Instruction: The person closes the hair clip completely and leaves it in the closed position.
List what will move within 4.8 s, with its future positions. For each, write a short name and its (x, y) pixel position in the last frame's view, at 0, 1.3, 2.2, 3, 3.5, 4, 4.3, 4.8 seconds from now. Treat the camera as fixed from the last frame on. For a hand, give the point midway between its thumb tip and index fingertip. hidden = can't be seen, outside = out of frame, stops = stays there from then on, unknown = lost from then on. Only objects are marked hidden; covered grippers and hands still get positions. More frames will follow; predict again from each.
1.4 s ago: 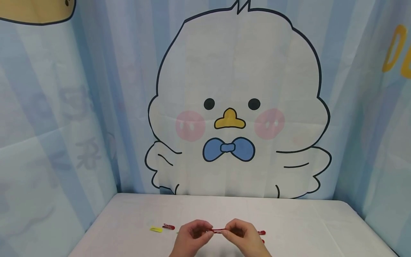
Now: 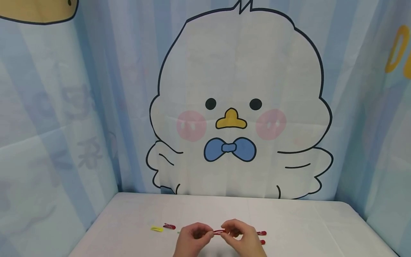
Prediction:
red snap hair clip: (219, 232) (218, 234) (231, 235) (245, 238) (252, 241) (256, 243) (256, 246) (259, 248)
left hand: (214, 228) (207, 228) (185, 224) (164, 221) (159, 221) (155, 222) (155, 224) (156, 226)
right hand: (222, 228) (221, 233) (234, 234) (249, 238) (256, 240) (258, 242) (258, 243) (261, 246)

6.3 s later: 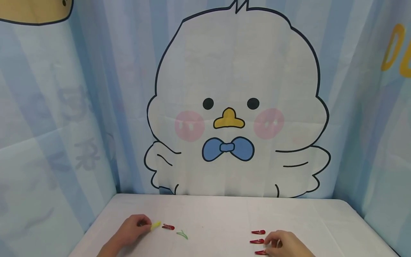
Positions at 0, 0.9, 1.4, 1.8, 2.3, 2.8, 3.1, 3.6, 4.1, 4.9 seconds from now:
yellow snap hair clip: (155, 226) (158, 217) (172, 219) (182, 222) (192, 227) (199, 229) (202, 230) (209, 231) (214, 231) (217, 233)
left hand: (153, 224) (156, 216) (170, 217) (179, 219) (189, 222) (196, 224) (199, 225) (205, 226) (210, 226) (213, 227)
right hand: (263, 245) (258, 232) (252, 228) (247, 228) (242, 229) (237, 228) (232, 227) (224, 229) (221, 230) (220, 232)

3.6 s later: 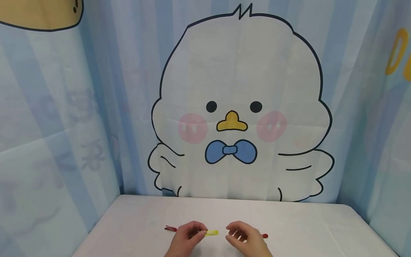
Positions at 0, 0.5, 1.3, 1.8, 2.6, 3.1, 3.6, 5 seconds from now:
yellow snap hair clip: (211, 233) (217, 233) (220, 235) (219, 234) (218, 236) stops
left hand: (207, 228) (212, 228) (215, 229) (217, 232) (214, 232) stops

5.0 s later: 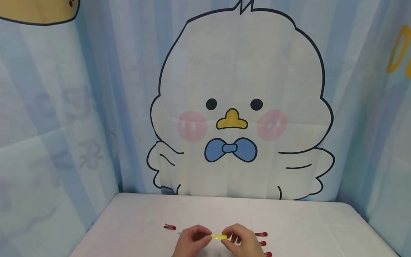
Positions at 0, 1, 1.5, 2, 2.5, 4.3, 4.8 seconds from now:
yellow snap hair clip: (219, 237) (227, 237) (236, 239) (247, 240) (257, 242) hidden hidden
left hand: (213, 232) (192, 227) (176, 222) (165, 218) (163, 219) (167, 226) (166, 225)
right hand: (223, 236) (232, 236) (241, 237) (251, 239) (260, 240) unknown

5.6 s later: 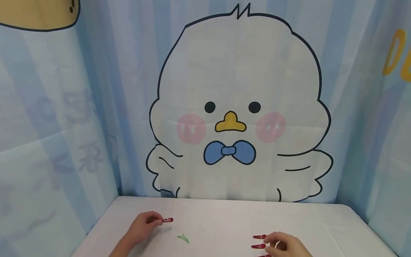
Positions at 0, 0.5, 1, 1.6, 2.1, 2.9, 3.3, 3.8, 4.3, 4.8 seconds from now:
red snap hair clip: (167, 220) (171, 221) (183, 224) (199, 231) (210, 232) (215, 234) (215, 234) (214, 235) stops
left hand: (163, 219) (167, 217) (179, 220) (195, 226) (205, 227) (210, 229) (212, 231) stops
right hand: (263, 243) (254, 235) (245, 231) (232, 227) (224, 228) (219, 233) (220, 231) (219, 233) (218, 233) (216, 236)

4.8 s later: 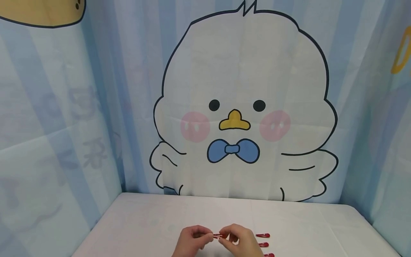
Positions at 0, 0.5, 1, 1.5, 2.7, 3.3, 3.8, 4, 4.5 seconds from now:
red snap hair clip: (218, 236) (219, 235) (223, 231) (235, 225) (254, 223) (259, 226) (260, 229) stops
left hand: (214, 231) (215, 232) (204, 228) (192, 224) (183, 230) (183, 231) (183, 230) (182, 229) (181, 227)
right hand: (220, 234) (221, 235) (226, 230) (237, 225) (256, 223) (261, 225) (263, 226) (263, 226) (263, 221)

